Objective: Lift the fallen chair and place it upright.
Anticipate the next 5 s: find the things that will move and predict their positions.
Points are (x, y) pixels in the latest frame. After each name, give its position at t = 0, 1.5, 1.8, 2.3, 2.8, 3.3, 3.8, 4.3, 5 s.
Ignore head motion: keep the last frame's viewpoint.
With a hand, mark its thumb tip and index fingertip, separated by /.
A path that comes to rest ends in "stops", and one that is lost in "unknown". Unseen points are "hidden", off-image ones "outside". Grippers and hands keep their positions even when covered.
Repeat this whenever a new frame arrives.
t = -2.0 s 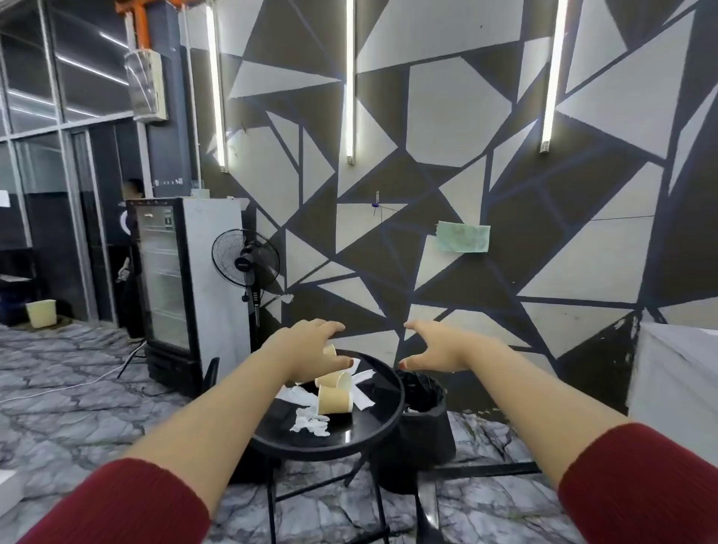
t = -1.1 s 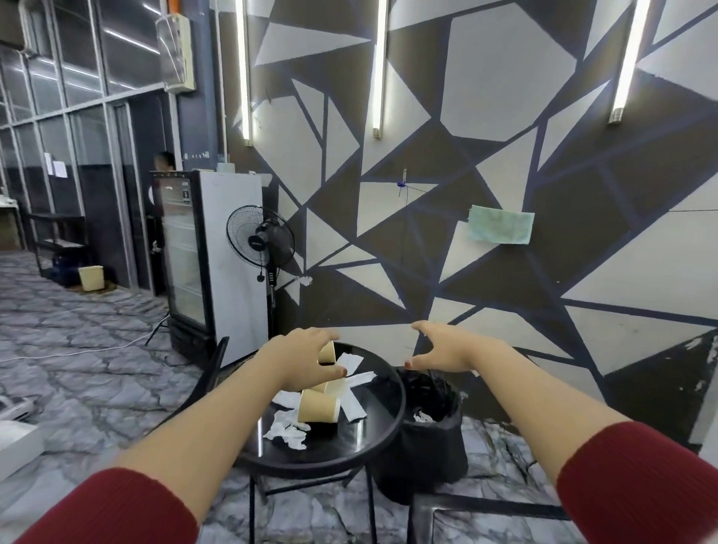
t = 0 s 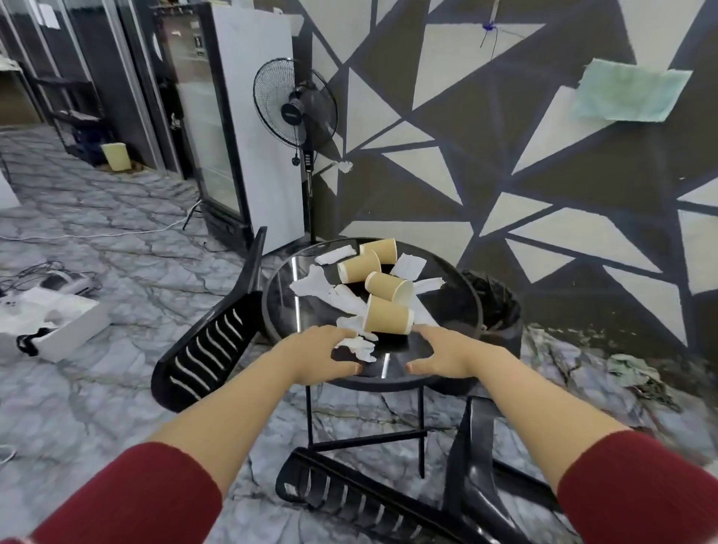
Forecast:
black plastic chair: (458, 510) (434, 494) (436, 498) (405, 500) outside outside outside outside outside
left hand: (361, 366)/(355, 328) (315, 469)/(311, 451) (311, 487)/(305, 467) (280, 470)/(268, 438) (367, 525)/(348, 467) outside outside outside outside
right hand: (404, 365)/(411, 323) (365, 490)/(360, 468) (367, 504)/(362, 480) (334, 522)/(333, 489) (375, 541)/(372, 498) outside outside outside outside

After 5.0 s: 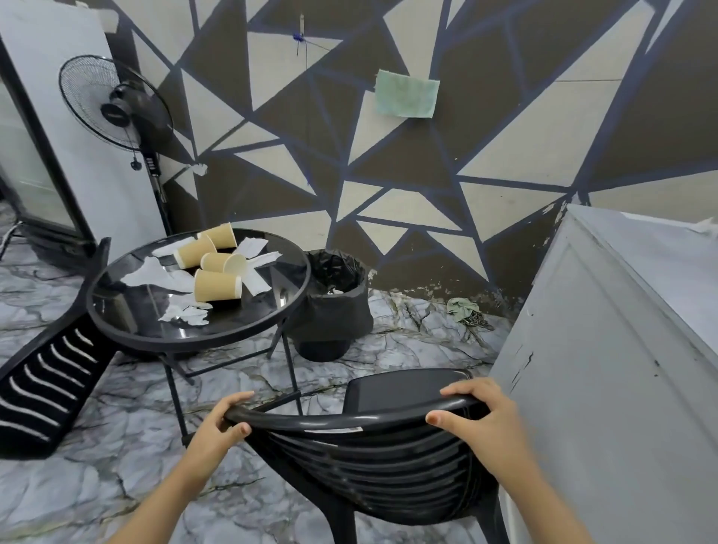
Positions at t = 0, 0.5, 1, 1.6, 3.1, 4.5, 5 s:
black plastic chair: (387, 462) (384, 468) (268, 489) (303, 485) (326, 358) (343, 372) (335, 376)
left hand: (262, 426)/(261, 399) (268, 399)/(265, 384) (141, 418)/(127, 406) (176, 409)/(175, 400) (224, 315)/(217, 307) (276, 383)/(272, 369) (263, 381)/(248, 376)
right hand: (424, 422)/(439, 396) (456, 413)/(471, 393) (353, 398)/(359, 385) (390, 369)/(391, 361) (379, 269)/(377, 263) (399, 314)/(396, 303) (390, 317)/(388, 306)

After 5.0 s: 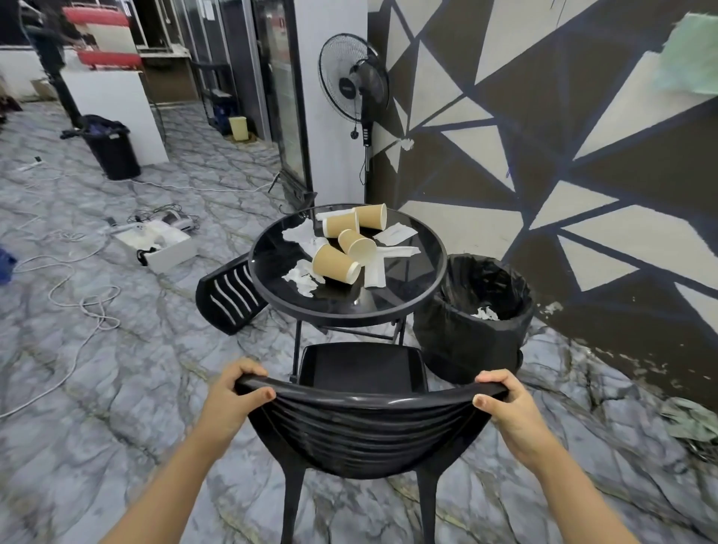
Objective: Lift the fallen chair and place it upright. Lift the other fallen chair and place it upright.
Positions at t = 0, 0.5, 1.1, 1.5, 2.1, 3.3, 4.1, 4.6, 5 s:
black plastic chair: (361, 432) (357, 433) (289, 352) stops
left hand: (272, 394)/(264, 379) (260, 401)/(253, 388) (230, 365)/(224, 346) (125, 380)/(122, 364) outside (12, 266)/(11, 265) (72, 207)/(75, 208) (128, 182)/(133, 182) (168, 169)/(178, 171)
right hand: (472, 402)/(479, 384) (460, 412)/(469, 394) (430, 352)/(425, 348) (171, 369)/(179, 342) (45, 398)/(69, 373) (75, 253)/(90, 251) (117, 205)/(131, 207) (160, 184)/(173, 186) (187, 176)/(201, 182)

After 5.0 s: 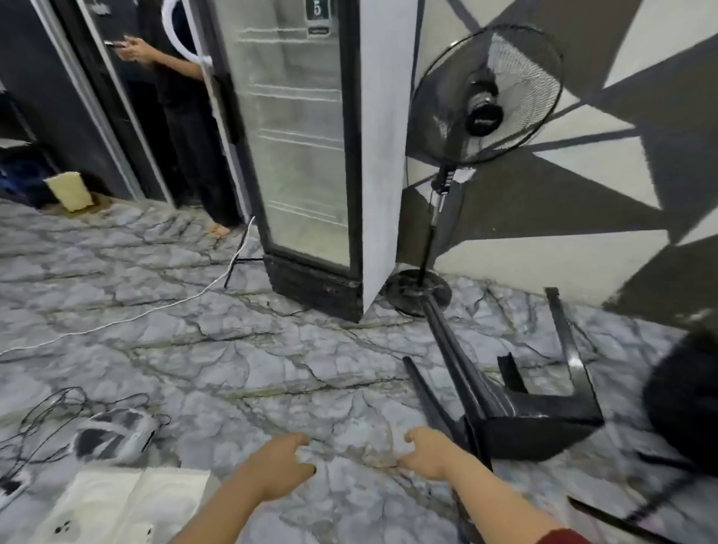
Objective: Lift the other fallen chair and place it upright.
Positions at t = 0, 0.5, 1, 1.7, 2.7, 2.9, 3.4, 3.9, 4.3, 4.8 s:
black plastic chair: (494, 432) (494, 432) (494, 432) (494, 432) (491, 434) (498, 432) (542, 431) (543, 409) (548, 369) (485, 328)
left hand: (318, 462)/(310, 436) (375, 412)/(381, 393) (442, 371)/(449, 361) (513, 381)/(527, 380) (500, 530)/(512, 540) (512, 532)/(528, 542) (595, 526)/(622, 520) (569, 454)/(598, 445) (624, 424)/(683, 422) (488, 296)/(524, 281)
right hand: (393, 454)/(406, 437) (452, 457)/(467, 446) (516, 450)/(530, 450) (551, 466)/(571, 480) outside outside outside outside (627, 412)/(657, 406) (539, 337)/(542, 309)

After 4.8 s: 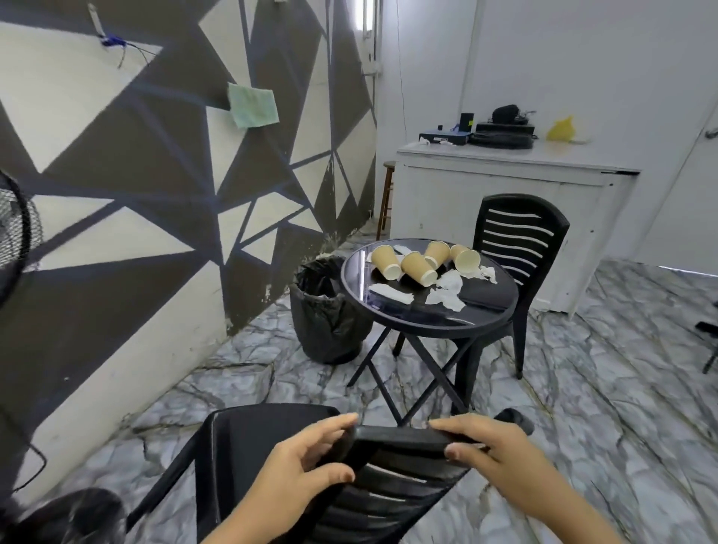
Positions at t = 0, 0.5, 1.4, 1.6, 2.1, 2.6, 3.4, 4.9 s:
black plastic chair: (320, 488) outside outside (227, 543) (243, 496) (225, 461) (240, 369) (314, 366)
left hand: (356, 476)/(355, 418) outside outside (67, 516)/(99, 471) (120, 442)/(130, 426) (97, 394)/(98, 388) (151, 294)/(154, 289) (270, 340)/(267, 322)
right hand: (442, 443)/(425, 423) (320, 532)/(308, 507) outside outside/(303, 542) (341, 453)/(349, 437) (280, 381)/(295, 370) (304, 293)/(311, 291) (413, 345)/(413, 352)

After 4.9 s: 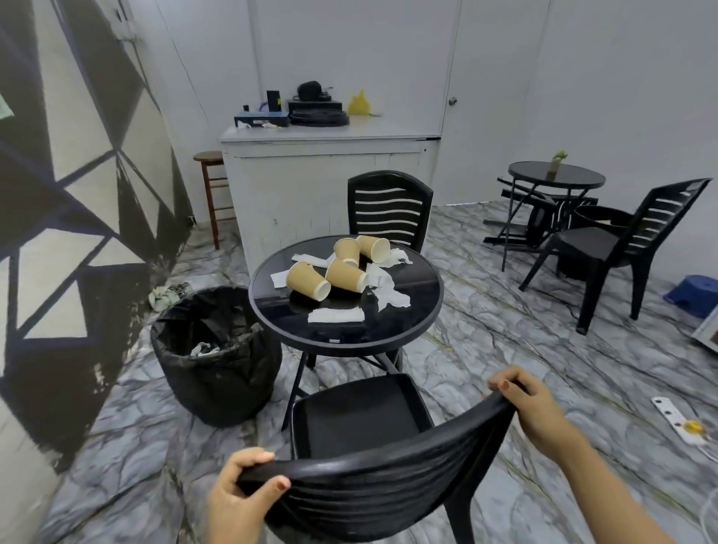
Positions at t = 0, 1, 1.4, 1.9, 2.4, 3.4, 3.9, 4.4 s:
black plastic chair: (376, 477) (400, 504) (403, 500) (380, 464) (353, 464) (354, 469) (355, 463) (356, 469)
left hand: (281, 482)/(272, 462) (329, 506)/(319, 488) (335, 504)/(322, 483) (307, 451)/(293, 425) (255, 426)/(247, 415) (239, 418)/(234, 410) (243, 422)/(238, 412) (245, 423)/(241, 413)
right hand: (496, 384)/(495, 391) (542, 425)/(543, 425) (546, 435)/(546, 425) (517, 431)/(520, 420) (461, 444)/(469, 425) (456, 452)/(460, 432) (454, 441)/(462, 424) (458, 447)/(465, 430)

